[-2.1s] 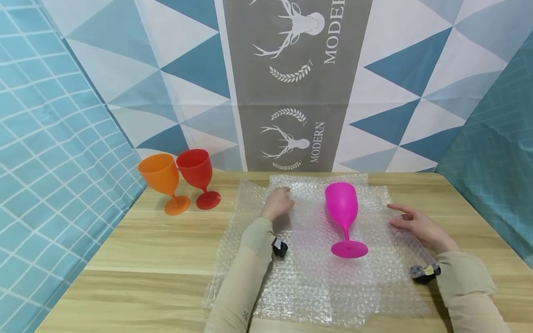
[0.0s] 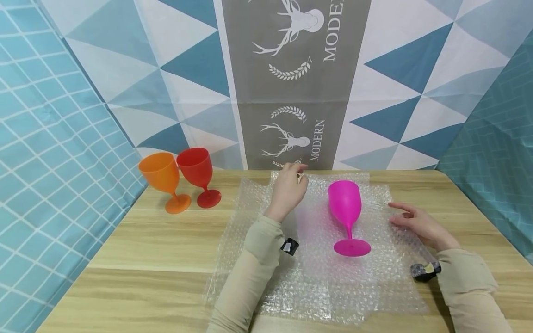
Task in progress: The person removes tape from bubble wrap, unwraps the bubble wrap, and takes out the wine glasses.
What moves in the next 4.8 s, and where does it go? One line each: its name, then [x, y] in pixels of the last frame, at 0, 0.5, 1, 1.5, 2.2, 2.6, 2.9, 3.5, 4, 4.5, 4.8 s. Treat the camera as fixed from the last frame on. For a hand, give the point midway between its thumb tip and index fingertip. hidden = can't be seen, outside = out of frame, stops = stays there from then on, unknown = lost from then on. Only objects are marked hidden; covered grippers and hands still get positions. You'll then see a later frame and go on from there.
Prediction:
pink plastic wine glass: [346, 214] [346, 214] [346, 214] [346, 214] [346, 214] [345, 214] [343, 214] [342, 213] [339, 210] [330, 200] [322, 194]
left hand: [301, 170] [313, 167] [333, 179] [338, 187] [339, 193] [339, 196] [336, 197] [334, 194] [331, 191] [322, 180] [313, 174]

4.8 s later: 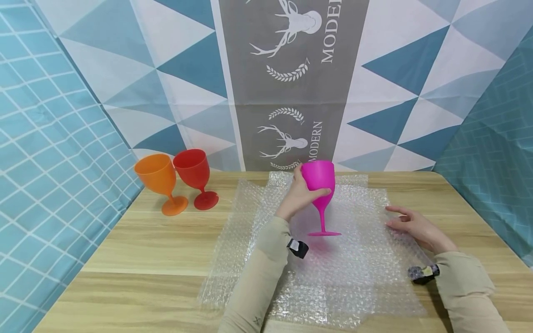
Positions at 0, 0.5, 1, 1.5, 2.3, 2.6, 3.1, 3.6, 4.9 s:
pink plastic wine glass: [320, 195] [310, 189] [300, 181] [291, 176] [274, 171] [267, 171] [251, 171] [232, 169] [197, 175]
left hand: [311, 176] [299, 169] [289, 162] [278, 157] [260, 154] [252, 153] [235, 156] [217, 156] [178, 162]

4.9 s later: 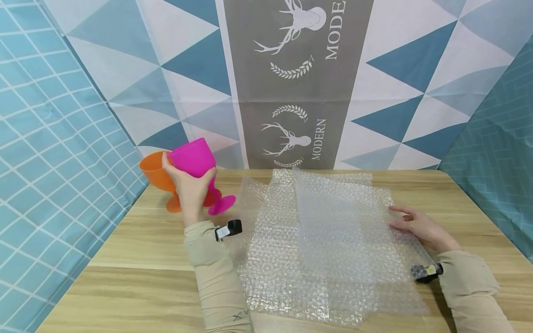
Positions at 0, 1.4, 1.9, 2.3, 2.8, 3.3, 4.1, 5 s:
pink plastic wine glass: [201, 172] [176, 184] [167, 182] [166, 182] [170, 188] [171, 189] [172, 191] hidden
left hand: [182, 159] [157, 172] [151, 171] [150, 176] [152, 183] stops

